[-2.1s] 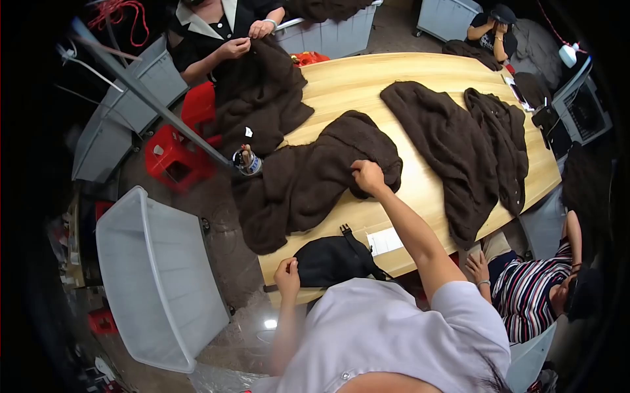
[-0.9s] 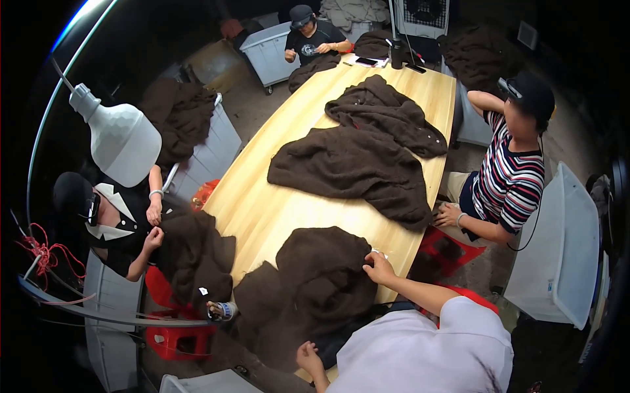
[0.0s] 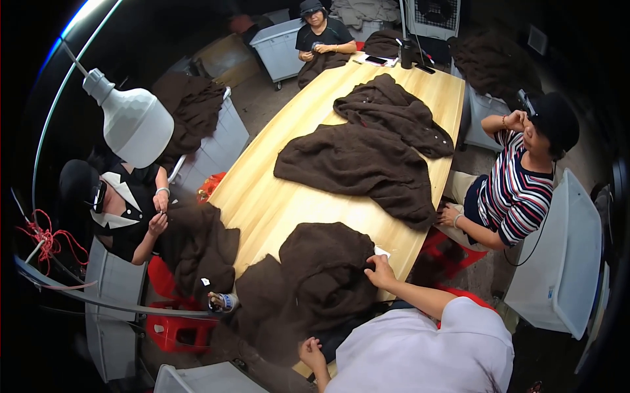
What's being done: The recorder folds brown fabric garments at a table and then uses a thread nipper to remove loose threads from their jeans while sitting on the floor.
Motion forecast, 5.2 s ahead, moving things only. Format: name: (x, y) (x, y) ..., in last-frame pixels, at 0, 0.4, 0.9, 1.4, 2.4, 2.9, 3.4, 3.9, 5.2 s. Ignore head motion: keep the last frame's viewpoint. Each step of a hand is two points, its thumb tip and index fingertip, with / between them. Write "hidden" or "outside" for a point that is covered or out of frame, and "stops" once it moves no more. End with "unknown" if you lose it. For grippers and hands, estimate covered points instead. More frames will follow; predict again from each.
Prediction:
brown buttoned cardigan: (310, 283) (311, 284) (313, 284) (312, 279) (279, 294) (290, 300) (290, 302) (305, 290) (313, 279)
left hand: (313, 341)/(313, 339) (315, 343)/(316, 340) (317, 342)/(318, 339) (317, 342)/(318, 339) (306, 341)/(306, 339) (305, 345)/(307, 346) (304, 335)/(300, 331) (309, 347)/(298, 346) (312, 344)/(308, 341)
right hand: (365, 272)/(370, 262) (361, 252)/(373, 247) (362, 245)/(375, 245) (361, 246)/(370, 246) (324, 338)/(314, 336) (356, 304)/(355, 300) (347, 302)/(335, 294) (396, 219)/(402, 211) (347, 225)/(343, 223)

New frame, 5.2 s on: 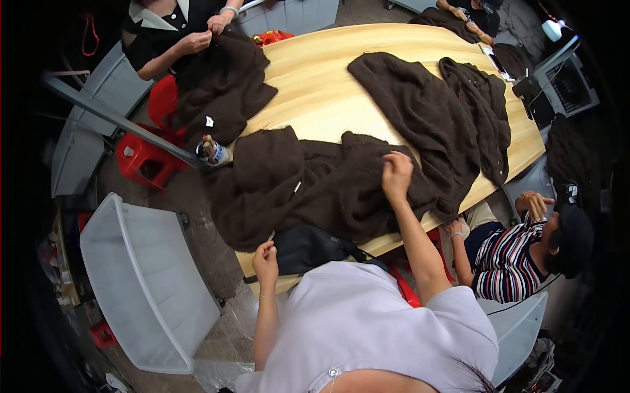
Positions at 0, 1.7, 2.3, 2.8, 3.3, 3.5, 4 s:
brown buttoned cardigan: (320, 187) (340, 191) (309, 209) (324, 208) (306, 217) (309, 212) (336, 199)
left hand: (273, 247)/(271, 242) (239, 224)/(242, 219) (295, 257)/(296, 250) (289, 248)/(291, 246) (291, 252)/(295, 246) (289, 251)/(293, 245) (284, 250)/(282, 246)
right hand: (389, 163)/(388, 158) (457, 181)/(471, 171) (313, 273)/(303, 267) (306, 281)/(297, 275) (310, 265)/(305, 262) (310, 259)/(303, 256) (303, 261)/(301, 255)

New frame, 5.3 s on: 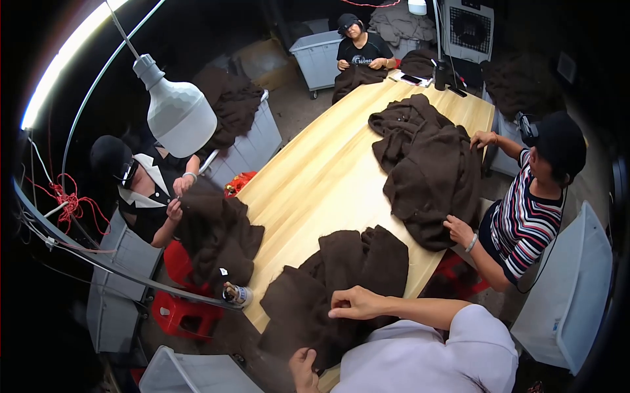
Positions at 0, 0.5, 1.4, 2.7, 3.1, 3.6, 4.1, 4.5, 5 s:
brown buttoned cardigan: (333, 285) (332, 285) (333, 285) (316, 308) (310, 308) (315, 296) (332, 284) (338, 286) (317, 297)
left hand: (315, 349)/(314, 347) (316, 341)/(313, 339) (319, 337)/(319, 332) (291, 339)/(295, 334) (304, 329)/(308, 327) (319, 331)/(314, 328) (316, 336)/(311, 337) (320, 343)/(314, 339) (325, 332)/(322, 333)
right hand: (333, 319)/(337, 313) (328, 338)/(330, 332) (324, 335)/(327, 331) (357, 285)/(354, 282) (345, 307)/(337, 306) (330, 329)/(323, 327) (327, 336)/(333, 332) (334, 340)/(332, 335) (335, 329)/(342, 327)

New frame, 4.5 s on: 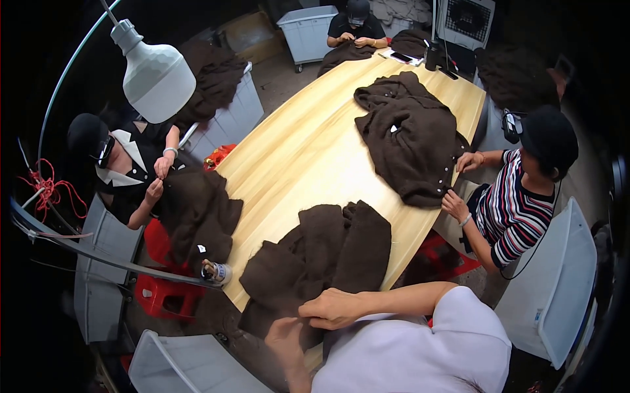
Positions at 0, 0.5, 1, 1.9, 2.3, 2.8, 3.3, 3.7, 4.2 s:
brown buttoned cardigan: (317, 263) (295, 275) (292, 281) (292, 282) (293, 282) (293, 280) (303, 280) (294, 282) (290, 282)
left hand: (300, 323)/(294, 319) (305, 313)/(301, 314) (306, 315)/(305, 315) (307, 315)/(305, 312) (311, 315)/(308, 309) (302, 310)/(300, 304) (275, 326)/(276, 321) (284, 315)/(284, 310) (302, 308)/(303, 303)
right hand: (314, 322)/(312, 316) (315, 310)/(322, 308) (317, 311)/(316, 310) (307, 304)/(314, 302) (305, 306)/(309, 303) (305, 309)/(306, 304) (348, 267)/(341, 262) (340, 279)/(331, 277) (319, 307)/(308, 306)

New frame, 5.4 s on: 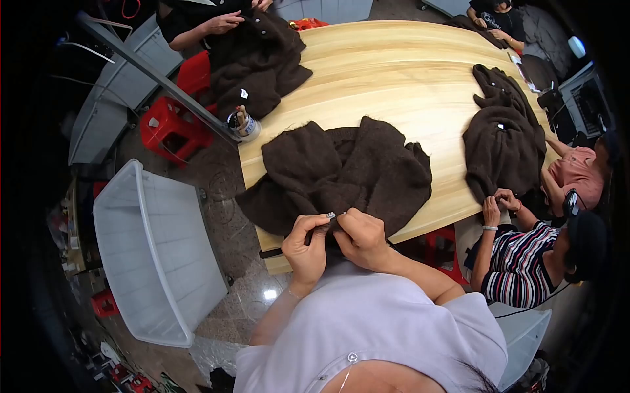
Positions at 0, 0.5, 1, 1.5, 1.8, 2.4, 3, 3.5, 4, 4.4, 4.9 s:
left hand: (327, 224)/(327, 222) (329, 226)/(330, 225) (309, 224)/(309, 219) (320, 221)/(322, 217) (331, 219)/(331, 210) (323, 205)/(325, 198) (291, 201)/(298, 197) (334, 206)/(337, 202) (334, 214)/(331, 207) (332, 224)/(327, 216) (330, 230)/(325, 225)
right hand: (341, 227)/(347, 229) (342, 229)/(345, 226) (368, 200)/(367, 195) (340, 211)/(347, 213) (336, 211)/(339, 213) (334, 212)/(337, 209) (395, 192)/(393, 184) (353, 218)/(350, 212) (350, 218)/(344, 206) (347, 231)/(343, 220) (349, 235)/(346, 228)

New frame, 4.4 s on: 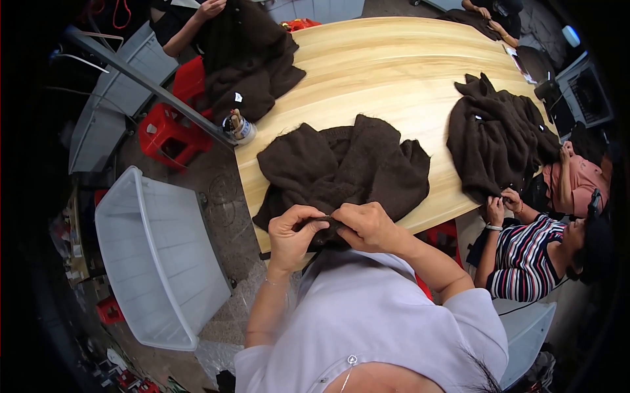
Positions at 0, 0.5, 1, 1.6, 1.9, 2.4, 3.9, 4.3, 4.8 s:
brown buttoned cardigan: (343, 175) (341, 177) (342, 175) (339, 181) (337, 122) (336, 78) stops
black waist bag: hidden hidden hidden hidden (328, 223) (328, 223) (328, 222) (330, 205) (333, 200)
left hand: (326, 223)/(320, 215) (324, 230)/(319, 224) (329, 223)/(323, 214) (305, 222)/(302, 190) (279, 126)/(259, 103) (288, 218)/(286, 212) (335, 318)/(337, 317) (317, 337)/(318, 335) (325, 333)/(327, 332)
right hand: (342, 230)/(337, 219) (344, 234)/(339, 227) (344, 218)/(343, 207) (380, 206)/(366, 180) (422, 102)/(411, 92) (393, 179)/(395, 169) (374, 216)/(379, 210) (372, 173)/(375, 167) (365, 171)/(368, 166)

